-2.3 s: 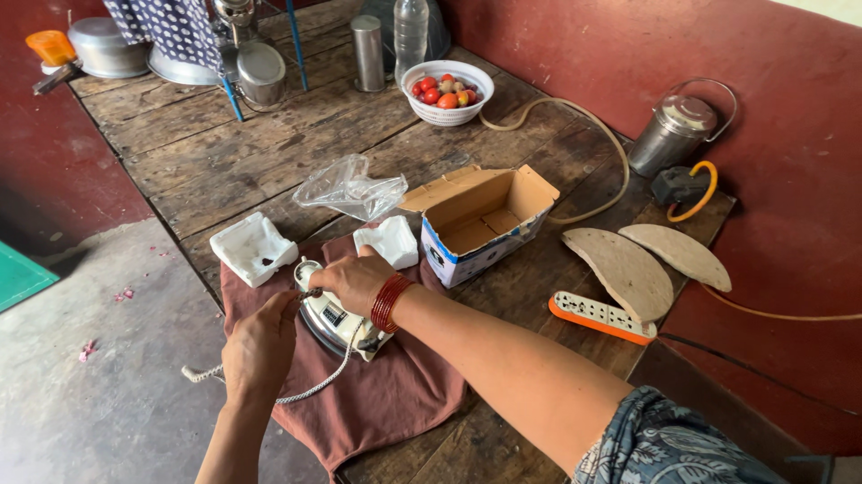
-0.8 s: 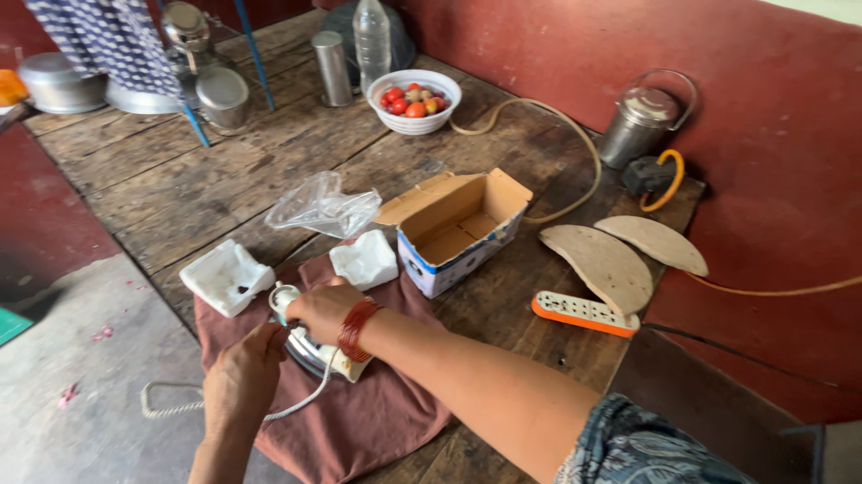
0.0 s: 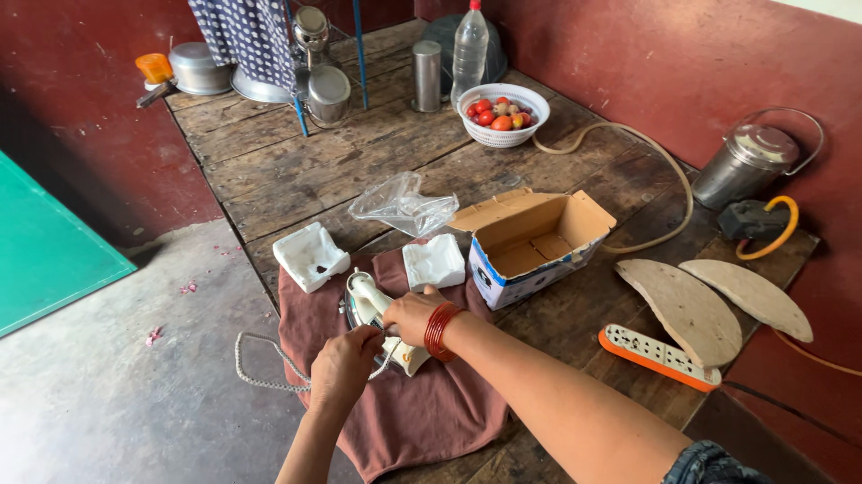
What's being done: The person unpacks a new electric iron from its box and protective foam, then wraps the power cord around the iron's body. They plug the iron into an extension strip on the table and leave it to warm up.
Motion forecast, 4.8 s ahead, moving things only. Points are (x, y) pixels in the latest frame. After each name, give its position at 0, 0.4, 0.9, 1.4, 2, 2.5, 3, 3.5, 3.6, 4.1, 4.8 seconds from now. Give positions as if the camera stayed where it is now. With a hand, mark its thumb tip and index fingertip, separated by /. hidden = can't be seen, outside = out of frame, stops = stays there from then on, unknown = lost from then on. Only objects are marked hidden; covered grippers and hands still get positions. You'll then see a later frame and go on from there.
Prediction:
braided power cord with plug: (263, 380) (264, 401) (257, 397) (248, 396) (243, 390) (247, 387) (241, 412) (235, 432) (235, 432) (233, 427) (237, 437)
left hand: (378, 337)/(380, 334) (376, 328)/(381, 329) (364, 319)/(372, 324) (380, 338)/(387, 342) (360, 322)/(366, 320) (368, 325)/(374, 327) (378, 324)/(378, 323) (368, 322)/(375, 324) (368, 322)/(374, 324) (371, 327)/(376, 330) (369, 329)/(383, 338)
right hand: (403, 331)/(389, 332) (397, 318)/(389, 323) (385, 312)/(378, 312) (400, 323)/(391, 329) (398, 315)/(391, 316) (419, 304)/(407, 309) (409, 309)/(396, 316) (413, 319)/(397, 316) (411, 321)/(396, 318) (423, 344)/(408, 342) (425, 318)/(416, 318)

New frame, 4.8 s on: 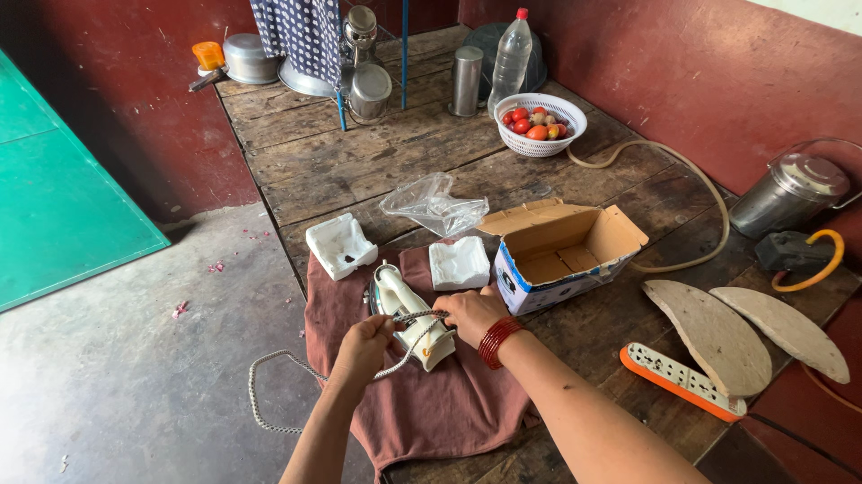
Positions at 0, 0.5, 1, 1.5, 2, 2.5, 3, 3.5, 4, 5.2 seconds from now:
braided power cord with plug: (257, 414) (260, 420) (266, 426) (256, 410) (262, 400) (258, 402) (260, 386) (273, 362) (292, 346) (377, 361)
left hand: (392, 323)/(404, 333) (394, 323)/(408, 333) (419, 328)/(427, 333) (409, 323)/(412, 323) (403, 325)/(406, 322) (399, 326)/(406, 323) (393, 326)/(398, 325) (396, 326)/(400, 320) (401, 326)/(403, 321) (458, 352)/(454, 354)
right hand: (447, 318)/(438, 316) (440, 304)/(435, 305) (441, 302)/(429, 307) (431, 311)/(420, 314) (429, 316)/(416, 314) (421, 322)/(413, 317) (423, 319)/(416, 312) (428, 313)/(420, 310) (430, 311)/(418, 310) (500, 286)/(486, 282)

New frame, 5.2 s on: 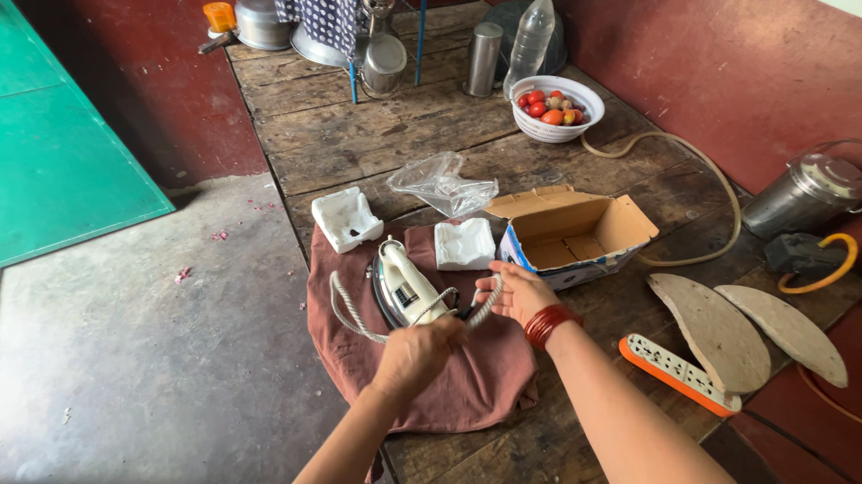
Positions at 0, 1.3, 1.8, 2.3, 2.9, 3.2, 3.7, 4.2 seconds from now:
braided power cord with plug: (377, 336) (557, 378) (572, 372) (569, 373) stops
left hand: (459, 333)/(454, 335) (569, 410)/(579, 382) (587, 392)/(599, 362) (590, 392)/(599, 361) (592, 388)/(598, 358) (591, 387)/(599, 357) (589, 388)/(600, 357) (584, 388)/(596, 358)
right hand: (505, 271)/(491, 266) (683, 343)/(677, 349) (725, 359)/(715, 371) (713, 357)/(706, 369) (700, 361)/(707, 372) (698, 361)/(705, 370) (695, 359)/(699, 371) (687, 357)/(692, 368)

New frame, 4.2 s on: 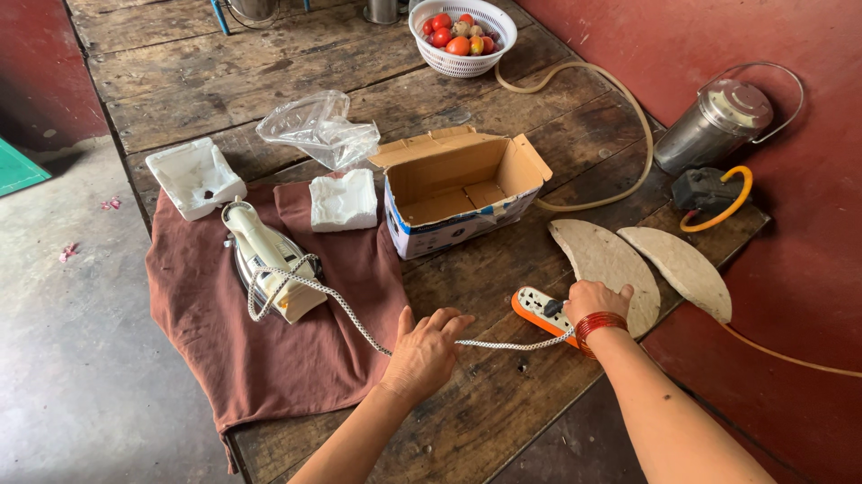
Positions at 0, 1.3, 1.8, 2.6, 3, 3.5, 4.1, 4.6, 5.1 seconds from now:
braided power cord with plug: (384, 350) (350, 350) (350, 350) (295, 290) (247, 276) (286, 278) (325, 241) (402, 224) (378, 235)
left hand: (453, 349)/(466, 317) (428, 345)/(433, 313) (327, 331)/(328, 301) (229, 322)/(241, 303) (236, 313)/(238, 290) (244, 307)/(242, 289) (246, 307)/(243, 291) (254, 310)/(251, 290) (234, 301)/(217, 270)
right hand: (571, 303)/(576, 314) (552, 276)/(568, 261) (467, 261)/(479, 241) (338, 286)/(341, 264) (328, 279)/(329, 258) (321, 288)/(333, 282) (360, 257)/(371, 257) (420, 245)/(430, 244) (376, 240)/(394, 210)

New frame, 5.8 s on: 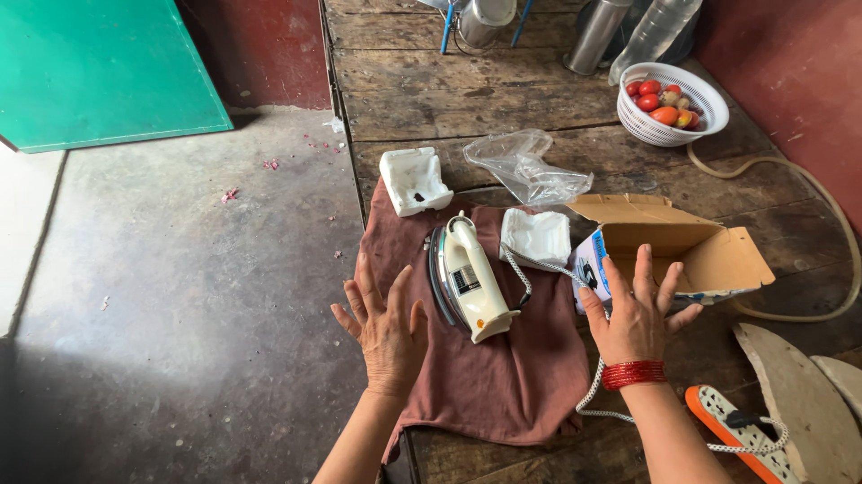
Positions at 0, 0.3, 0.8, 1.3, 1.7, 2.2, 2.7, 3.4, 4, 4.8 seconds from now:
braided power cord with plug: (590, 390) (590, 390) (590, 390) (590, 390) (590, 390) (590, 390) (590, 390) (596, 384) (598, 387) (683, 451)
left hand: (419, 305)/(406, 272) (413, 306)/(402, 273) (413, 305)/(402, 272) (439, 311)/(429, 276) (496, 340)/(491, 302) (587, 385)/(589, 343) (665, 416)/(674, 382) (685, 430)/(697, 405) (672, 426)/(687, 403) (667, 432)/(670, 400)
right hand: (578, 292)/(604, 260) (568, 288)/(591, 260) (562, 289)/(582, 261) (585, 311)/(606, 282) (656, 350)/(679, 327) (799, 439)/(822, 418) (811, 472)/(825, 441) (770, 443)/(757, 431) (770, 439)/(760, 434) (741, 411)/(742, 406)

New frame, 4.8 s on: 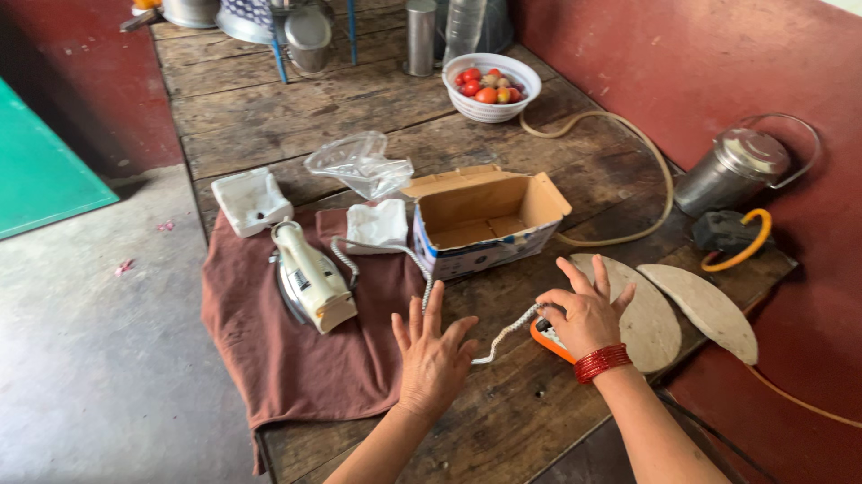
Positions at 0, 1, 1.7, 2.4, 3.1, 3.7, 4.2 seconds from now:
cream electric iron: (312, 277) (312, 277) (318, 275) (330, 289) (369, 295) (340, 282) (307, 258)
braided power cord with plug: (485, 358) (273, 282) (249, 315) (259, 286) (285, 289) stops
left hand: (473, 347)/(472, 320) (253, 331)/(260, 320) (267, 319)/(278, 315) (269, 314)/(288, 307) (328, 294)/(325, 265) (248, 211)/(272, 214) (217, 178)/(218, 187)
right hand: (542, 313)/(542, 309) (367, 291)/(381, 289) (347, 256)/(348, 242) (327, 262)/(339, 278) (378, 279)/(384, 295) (339, 257)/(346, 273) (303, 248)/(311, 240)

